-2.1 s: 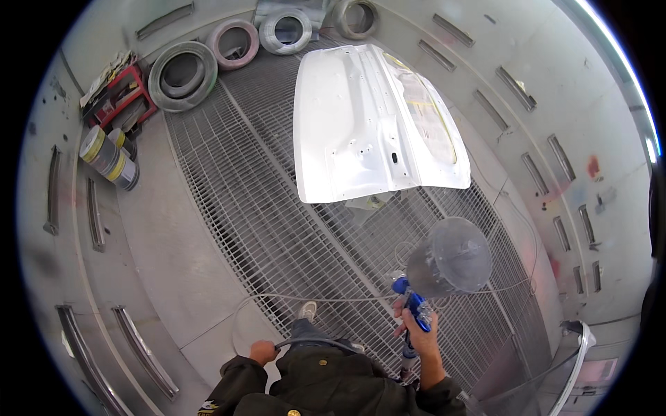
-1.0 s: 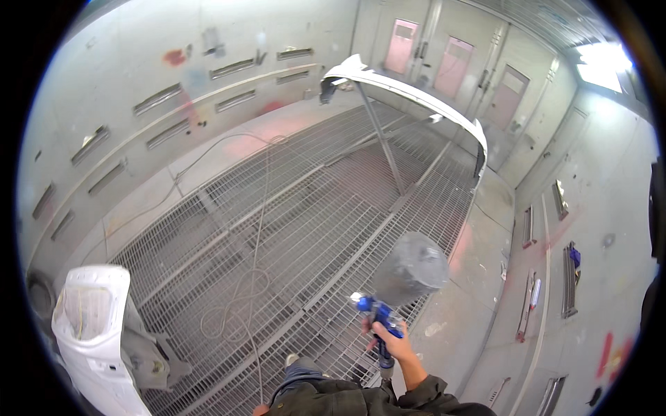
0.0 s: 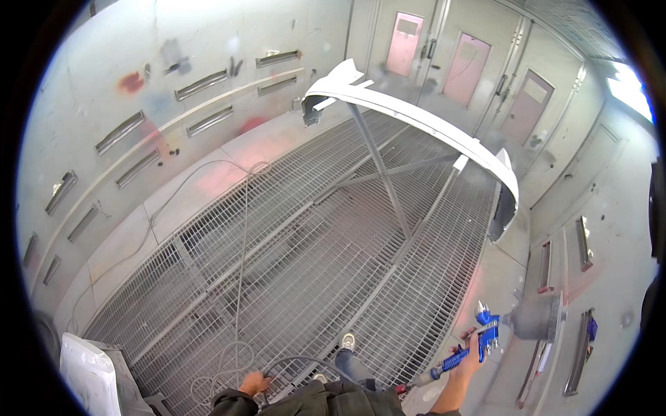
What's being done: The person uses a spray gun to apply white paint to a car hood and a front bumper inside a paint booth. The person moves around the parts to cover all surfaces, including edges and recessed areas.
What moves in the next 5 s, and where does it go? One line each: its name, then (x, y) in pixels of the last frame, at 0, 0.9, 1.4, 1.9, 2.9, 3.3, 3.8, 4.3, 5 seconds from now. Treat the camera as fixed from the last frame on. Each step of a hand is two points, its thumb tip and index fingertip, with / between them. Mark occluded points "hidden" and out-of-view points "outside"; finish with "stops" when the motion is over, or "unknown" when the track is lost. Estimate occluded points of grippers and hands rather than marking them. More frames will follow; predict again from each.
blue spray gun with grey cup: (491, 324) (288, 130) (266, 99) (272, 83) (292, 74) (272, 78) (260, 73) (278, 102) (289, 110)
long grey air hose: (307, 360) (259, 272) (228, 205) (226, 166) (283, 84) (295, 63) (293, 80) (299, 113) (299, 121)
left hand: (272, 379)/(266, 387) (238, 311)/(235, 320) (211, 222)/(208, 227) (205, 176)/(204, 180) (275, 73)/(273, 74) (305, 57)/(303, 55) (307, 74)/(306, 71) (313, 107)/(312, 104) (308, 113)/(307, 111)
right hand: (475, 336)/(476, 330) (279, 140)/(280, 140) (259, 103)/(259, 104) (266, 85)/(267, 86) (290, 74)/(292, 75) (274, 77)/(275, 80) (261, 71)/(263, 76) (278, 98)/(281, 105) (289, 108)/(292, 112)

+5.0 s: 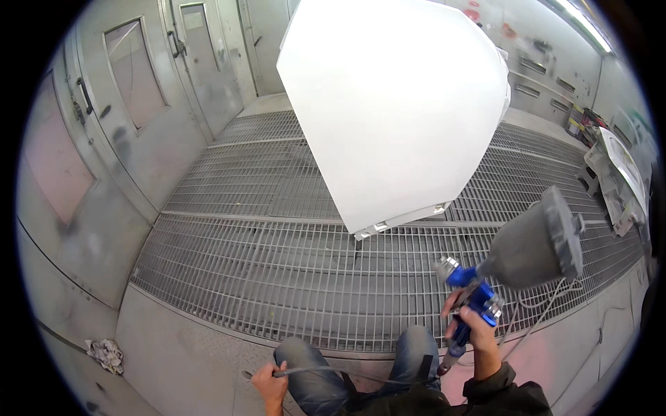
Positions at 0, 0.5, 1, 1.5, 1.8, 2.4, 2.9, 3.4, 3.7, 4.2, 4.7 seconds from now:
blue spray gun with grey cup: (479, 283) (453, 315) (454, 312) (535, 272) (460, 288) (428, 278) (434, 268) (518, 246) (460, 252) (424, 235) (552, 231)
long grey air hose: (338, 370) (314, 364) (305, 366) (353, 369) (357, 361) (343, 368) (343, 368) (364, 355) (338, 365) (330, 365) (364, 347)
left hand: (285, 365)/(276, 373) (427, 372)/(428, 361) (429, 370)/(427, 359) (299, 360)/(293, 351) (297, 366)/(288, 361) (292, 375)/(281, 370) (290, 374)/(280, 369) (292, 362)/(283, 359) (274, 367)/(265, 364) (262, 371)/(252, 368) (285, 355)/(277, 352)
right hand: (465, 309)/(457, 293) (438, 341)/(421, 322) (440, 338)/(431, 324) (520, 295)/(515, 288) (448, 308)/(446, 300) (419, 300)/(416, 291) (426, 291)/(426, 279) (505, 264)/(505, 264) (447, 280)/(446, 283) (416, 267)/(412, 267) (536, 249)/(535, 249)

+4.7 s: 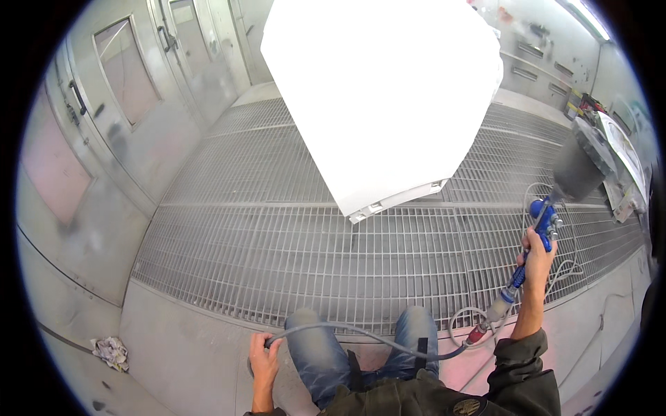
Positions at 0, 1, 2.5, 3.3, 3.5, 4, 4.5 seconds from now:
blue spray gun with grey cup: (547, 210) (489, 129) (544, 48) (490, 248) (501, 237) (540, 25) outside
long grey air hose: (359, 331) (346, 334) (399, 328) (439, 367) (448, 376) (319, 411) (317, 398)
left hand: (280, 342)/(271, 339) (260, 345)/(251, 344) (287, 346)/(278, 344) (264, 345)/(262, 344) (260, 340)/(258, 345) (181, 408)/(180, 410) (134, 401)/(140, 410)
right hand: (532, 229)/(531, 229) (477, 163)/(473, 169) (544, 71)/(541, 75) (487, 267)/(470, 254) (498, 256)/(482, 249) (543, 38)/(541, 50) outside

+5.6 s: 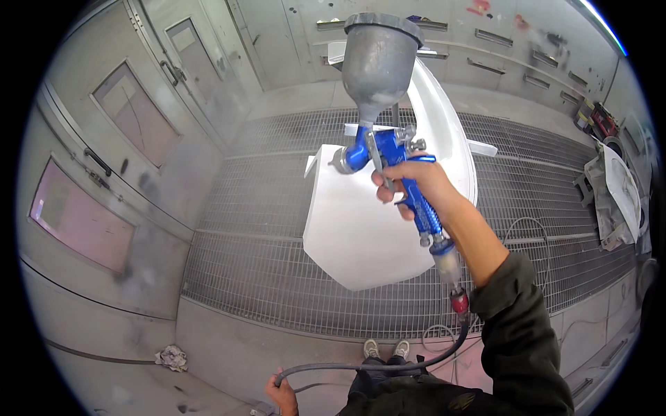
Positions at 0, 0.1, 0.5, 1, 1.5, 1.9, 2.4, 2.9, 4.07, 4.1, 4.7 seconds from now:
blue spray gun with grey cup: (379, 144) (392, 137) (519, 177) (547, 197) (514, 219) (504, 157) (474, 68) (445, 39) (399, 23) stops
long grey air hose: (364, 367) (369, 361) (418, 352) (481, 344) (497, 328) (511, 270) (511, 206) (502, 147) (454, 92) stops
left hand: (281, 371)/(284, 383) (283, 370)/(286, 382) (337, 364)/(332, 374) (426, 361)/(418, 368) (458, 370)/(454, 372) (488, 319)/(485, 320) (499, 258)/(494, 262) (504, 186)/(502, 191) (462, 113)/(463, 118) (462, 112)/(464, 117) (464, 101)/(466, 107)
right hand: (388, 170)/(386, 180) (399, 162)/(397, 170) (517, 191)/(515, 197) (554, 215)/(544, 211) (534, 230)/(516, 226) (521, 164)/(509, 164) (487, 76)/(485, 77) (455, 44)/(454, 45) (404, 26)/(403, 27) stops

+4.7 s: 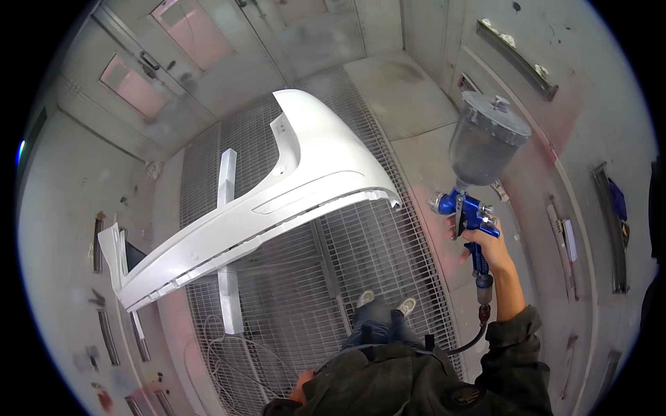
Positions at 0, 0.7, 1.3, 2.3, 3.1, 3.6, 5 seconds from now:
blue spray gun with grey cup: (465, 204) (451, 90) (375, 72) (332, 105) (325, 75) (374, 110) (369, 91)
long grey air hose: (395, 348) (414, 274) (471, 200) (451, 179) (444, 147) (464, 170) (440, 180)
left hand: (320, 374)/(315, 374) (386, 323)/(383, 328) (517, 249)/(519, 252) (506, 224)/(513, 217) (492, 184)/(505, 182) (508, 213)/(520, 209) (477, 217)/(483, 216)
right hand: (469, 234)/(456, 213) (460, 106)/(449, 107) (390, 77)/(383, 84) (353, 104)/(341, 111) (346, 73)/(326, 77) (391, 106)/(367, 111) (383, 98)/(380, 100)

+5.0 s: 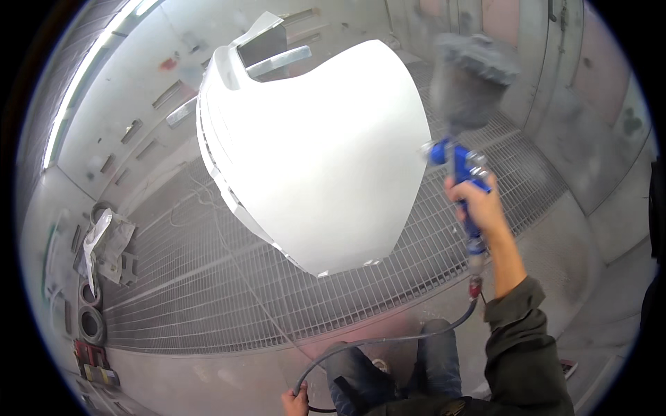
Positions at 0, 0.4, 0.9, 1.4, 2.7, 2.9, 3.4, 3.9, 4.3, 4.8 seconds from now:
blue spray gun with grey cup: (458, 156) (459, 192) (322, 295) (491, 206) (432, 270) (374, 308) (438, 271) (440, 272) (561, 167) (543, 96)
long grey air hose: (380, 340) (376, 324) (343, 346) (376, 324) (353, 350) (335, 352) (332, 333) (321, 362) (360, 381) (511, 329)
left hand: (301, 383)/(305, 392) (316, 366)/(323, 375) (299, 378)/(306, 385) (325, 366)/(328, 378) (307, 372)/(313, 379) (300, 373)/(308, 379) (315, 360)/(322, 366) (306, 389)/(309, 386) (349, 406)/(348, 411) (495, 393)/(491, 403)
right hand: (457, 191)/(453, 186) (457, 220)/(456, 209) (343, 315)/(325, 294) (481, 223)/(479, 216) (425, 292)/(425, 285) (377, 326)/(368, 310) (429, 287)/(431, 280) (442, 301)/(424, 289) (569, 184)/(552, 181) (556, 106)/(546, 108)

